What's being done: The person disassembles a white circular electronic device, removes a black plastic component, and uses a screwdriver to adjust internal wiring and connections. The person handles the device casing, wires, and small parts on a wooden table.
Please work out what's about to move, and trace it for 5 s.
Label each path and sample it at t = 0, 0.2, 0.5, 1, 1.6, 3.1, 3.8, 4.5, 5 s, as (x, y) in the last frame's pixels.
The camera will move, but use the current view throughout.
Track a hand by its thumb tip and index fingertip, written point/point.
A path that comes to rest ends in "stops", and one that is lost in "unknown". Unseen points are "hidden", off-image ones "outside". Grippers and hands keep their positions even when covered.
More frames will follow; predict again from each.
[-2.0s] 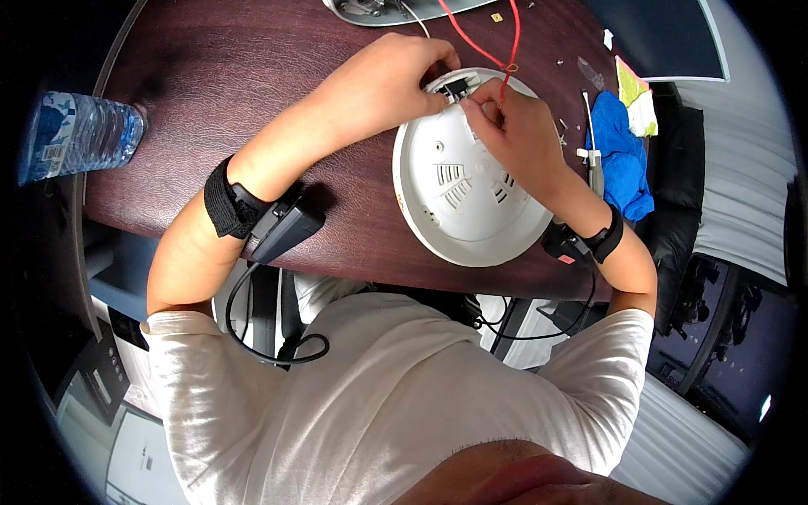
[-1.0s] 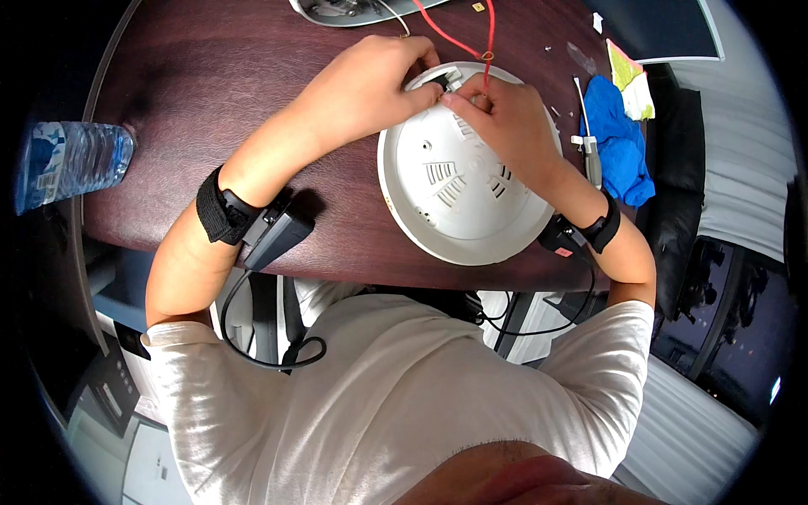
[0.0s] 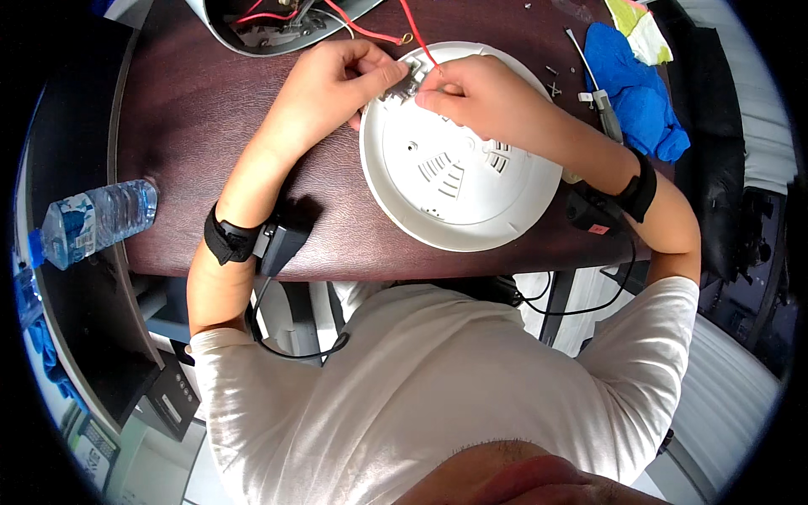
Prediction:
white round plastic cover: (462, 146) (463, 146) (465, 147) (476, 142) (476, 141) (412, 149) (451, 148) (469, 151) (476, 156)
black plastic power socket: (404, 86) (404, 86) (405, 86) (408, 95) (400, 95) (335, 85) (380, 89) (420, 99) (427, 104)
small silver screw: hidden hidden hidden hidden hidden hidden (528, 128) (431, 103) (441, 104)
left hand: (398, 78)/(390, 77) (399, 80)/(390, 75) (399, 88)/(395, 75) (400, 95)/(394, 88) (391, 90)/(393, 78) (327, 72)/(330, 66) (374, 79)/(372, 69) (425, 87)/(414, 75) (431, 80)/(424, 79)
right hand: (419, 102)/(428, 104) (411, 100)/(419, 109) (415, 102)/(419, 112) (421, 107)/(429, 108) (430, 127)/(436, 119) (594, 110)/(596, 106) (527, 144)/(535, 135) (437, 107)/(441, 98) (445, 109)/(449, 98)

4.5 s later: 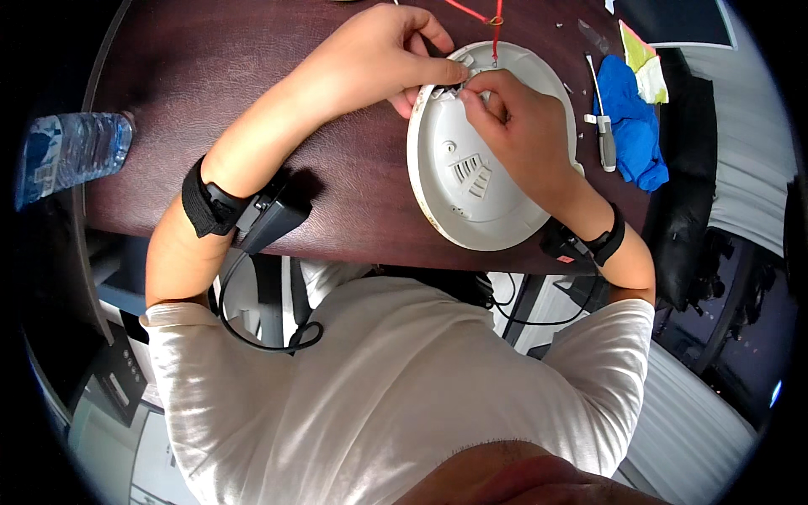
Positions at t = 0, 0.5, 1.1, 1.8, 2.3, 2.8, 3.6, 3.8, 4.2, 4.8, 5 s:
black plastic power socket: (452, 85) (458, 91) (458, 93) (440, 90) (433, 36) (492, 92) (499, 112) (504, 119) (506, 118) (502, 111) (498, 107)
small silver screw: (460, 92) (469, 95) (468, 95) (466, 95) (499, 89) (525, 100) (532, 108) (534, 116) (534, 127) (516, 116) (509, 115)
left hand: (464, 74)/(448, 61) (472, 69)/(457, 67) (452, 68)/(450, 77) (451, 67)/(451, 69) (433, 9)/(435, 11) (479, 49)/(498, 61) (488, 86)/(507, 85) (487, 102)/(513, 89) (481, 125)/(521, 85) (477, 112)/(510, 76) (478, 102)/(504, 67)
right hand: (465, 97)/(471, 90) (472, 101)/(478, 92) (473, 104)/(477, 93) (474, 101)/(476, 91) (504, 99)/(507, 89) (533, 119)/(534, 105) (543, 113)/(536, 120) (547, 114)/(533, 131) (548, 128)/(534, 145) (524, 118)/(519, 115) (523, 120)/(518, 112)

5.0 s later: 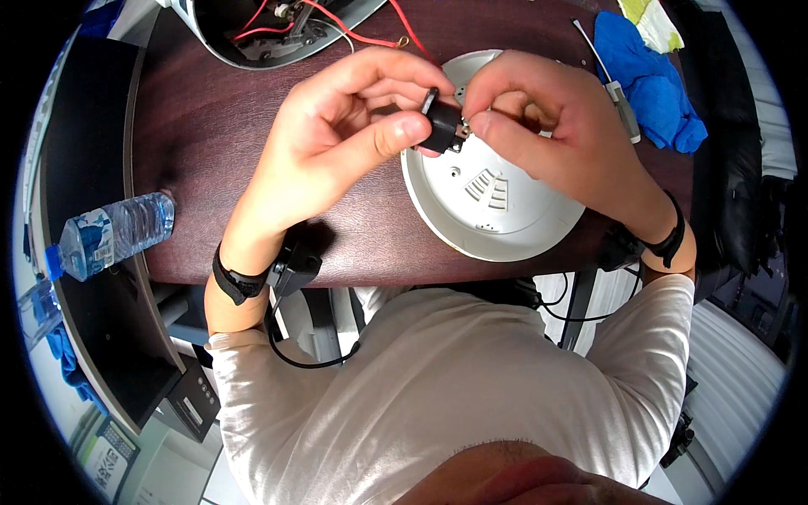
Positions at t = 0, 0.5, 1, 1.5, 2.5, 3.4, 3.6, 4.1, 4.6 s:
black plastic power socket: (441, 124) (432, 120) (446, 121) (418, 79) (424, 90) (426, 91) (426, 92) (428, 100) (430, 110)
small silver screw: (466, 124) (464, 119) (511, 101) (500, 68) hidden (450, 82) (451, 86) (451, 96) (456, 104)
left hand: (417, 127)/(435, 81) (412, 98)/(447, 76) (425, 113)/(451, 77) (383, 69)/(402, 40) (414, 89)/(426, 48) (415, 89)/(429, 51) (415, 86)/(430, 53) (418, 88)/(436, 60) (423, 95)/(440, 74)
right hand: (483, 123)/(473, 118) (473, 133)/(461, 111) (513, 112)/(510, 100) (504, 68)/(511, 68) (451, 89)/(443, 78) (465, 91)/(454, 79) (458, 89)/(452, 75) (463, 93)/(458, 84) (463, 106)/(470, 102)

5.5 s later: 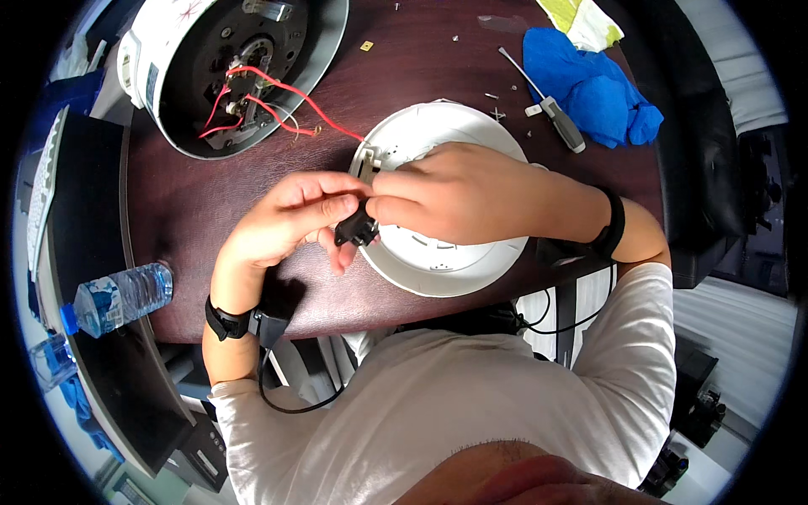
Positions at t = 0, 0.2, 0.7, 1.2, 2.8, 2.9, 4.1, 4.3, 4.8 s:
white round plastic cover: (441, 199) (441, 199) (441, 199) (441, 199) (441, 199) (441, 199) (389, 208) (384, 211) (438, 213)
black plastic power socket: (357, 226) (352, 243) (349, 210) (325, 163) (298, 155) (297, 155) (272, 122) (286, 129) (377, 84)
short silver screw: hidden hidden hidden hidden hidden hidden (483, 230) (476, 208) (445, 125)
left hand: (351, 202)/(375, 199) (350, 211)/(377, 215) (343, 182)/(368, 188) (313, 141)/(336, 141) (285, 137)/(301, 128) (282, 137)/(298, 128) (251, 116)/(271, 96) (264, 117)/(284, 99) (357, 70)/(377, 60)
right hand: (405, 219)/(393, 210) (400, 228)/(390, 225) (414, 172)/(422, 160) (473, 54)/(473, 49) (470, 241)/(480, 233) (467, 248)/(478, 237) (480, 233)/(493, 228) (478, 212)/(487, 207) (457, 110)/(460, 109)

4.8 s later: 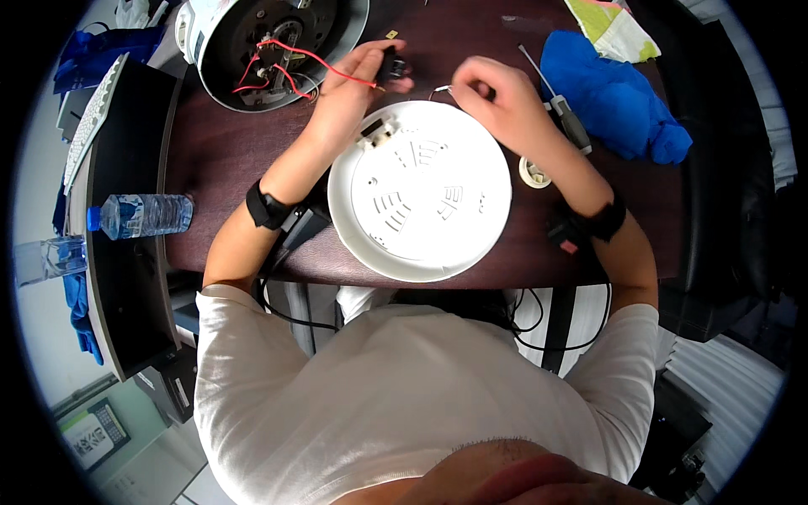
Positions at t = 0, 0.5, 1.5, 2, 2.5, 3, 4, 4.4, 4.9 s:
black plastic power socket: (393, 68) (416, 64) (388, 49) (394, 51) (406, 56) (406, 55) (409, 60) stops
short silver screw: (448, 110) (432, 48) (414, 43) (415, 52) stops
left hand: (374, 54)/(397, 48) (405, 48)/(426, 49) (414, 51)/(416, 47) (413, 59)/(417, 41) (420, 70)/(419, 47) (421, 67)/(421, 44) (421, 71)/(426, 54) stops
right hand: (458, 96)/(462, 95) (436, 52)/(432, 58) (423, 43)/(423, 58) (421, 49)/(417, 57) (424, 50)/(419, 40) stops

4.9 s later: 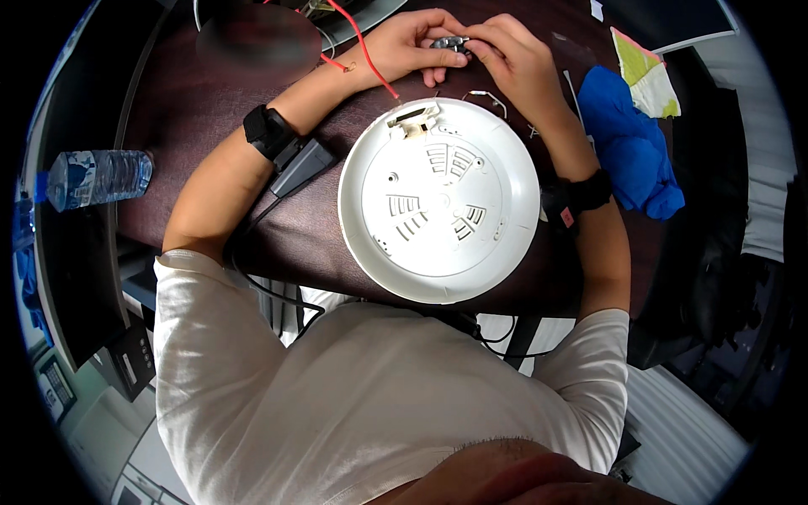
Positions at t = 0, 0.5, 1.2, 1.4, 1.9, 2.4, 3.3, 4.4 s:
black plastic power socket: (451, 45) (451, 47) (450, 43) (451, 44) (446, 61) (439, 83) (411, 95) (424, 114)
left hand: (460, 60)/(468, 44) (464, 63)/(468, 49) (460, 60)/(468, 43) (460, 61)/(470, 45) (418, 88)/(429, 73) (417, 87)/(435, 73) (397, 98)/(420, 86) (404, 127)/(417, 104)
right hand: (470, 45)/(468, 32) (468, 45)/(468, 34) (470, 43)/(469, 31) (472, 46)/(470, 34) (503, 30)/(500, 25) (520, 25)/(517, 26) (506, 35)/(502, 32) (476, 39)/(478, 41)

